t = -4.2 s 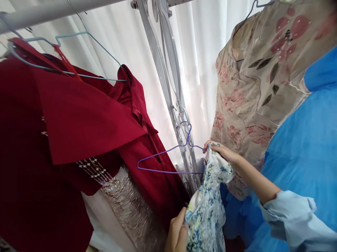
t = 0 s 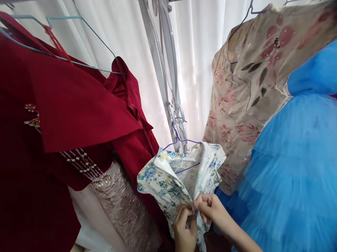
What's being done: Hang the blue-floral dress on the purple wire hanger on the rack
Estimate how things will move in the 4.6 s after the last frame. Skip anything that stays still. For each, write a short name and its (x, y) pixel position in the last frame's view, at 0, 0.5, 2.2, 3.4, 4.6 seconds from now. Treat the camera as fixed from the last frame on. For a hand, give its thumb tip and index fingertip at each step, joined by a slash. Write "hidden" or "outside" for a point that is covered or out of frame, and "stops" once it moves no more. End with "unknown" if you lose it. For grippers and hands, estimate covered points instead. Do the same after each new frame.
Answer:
blue-floral dress: (180, 190) (187, 196) (216, 224) (212, 236) (191, 191)
purple wire hanger: (181, 147) (181, 147) (181, 147) (181, 147) (189, 145)
left hand: (192, 215)/(195, 223) (186, 221)/(185, 230) (219, 212)/(220, 208) unknown
right hand: (192, 201)/(197, 211) (181, 153)/(181, 162) (206, 194)/(209, 212) (209, 204)/(213, 211) (215, 166)/(208, 157)

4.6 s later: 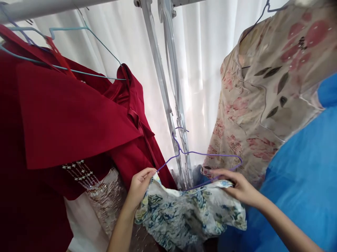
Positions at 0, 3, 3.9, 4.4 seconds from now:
blue-floral dress: (190, 213) (173, 200) (185, 213) (191, 200)
left hand: (156, 171)/(157, 171) (164, 212)/(162, 205) (201, 247)/(199, 240) (209, 247)/(212, 241)
right hand: (220, 185)/(213, 172) (191, 224)/(188, 216) (196, 243)/outside (189, 164)/(191, 173)

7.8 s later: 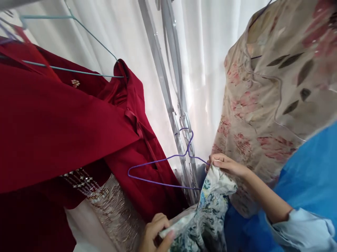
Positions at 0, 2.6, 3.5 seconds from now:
blue-floral dress: (206, 217) (184, 205) (185, 211)
purple wire hanger: (176, 165) (186, 155) (186, 155)
right hand: (213, 161)/(218, 167) (200, 200)/(200, 206) (195, 236)/(194, 244)

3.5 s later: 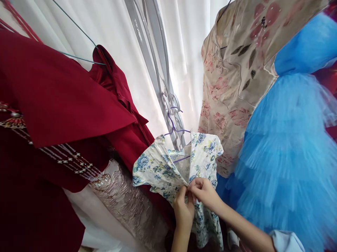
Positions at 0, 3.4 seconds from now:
blue-floral dress: (182, 176) (189, 171)
left hand: (190, 193)/(193, 195) (140, 178)/(139, 180)

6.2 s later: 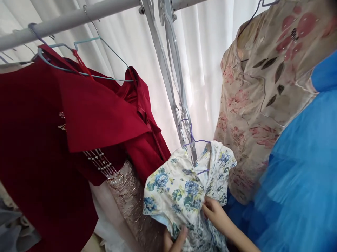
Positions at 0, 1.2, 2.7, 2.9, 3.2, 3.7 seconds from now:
blue-floral dress: (190, 196) (200, 186) (219, 226) (221, 230) (241, 227) (209, 193)
purple wire hanger: (193, 145) (193, 145) (193, 145) (193, 145) (193, 145) (180, 152)
left hand: (177, 221)/(169, 212) (218, 231)/(219, 229) (217, 195)/(219, 203) (217, 199)/(219, 190) (218, 219)/(219, 215) unknown
right hand: (199, 204)/(203, 210) (195, 147)/(194, 155) (205, 180)/(209, 205) (210, 206)/(210, 211) (243, 214)/(241, 214) (214, 152)/(212, 155)

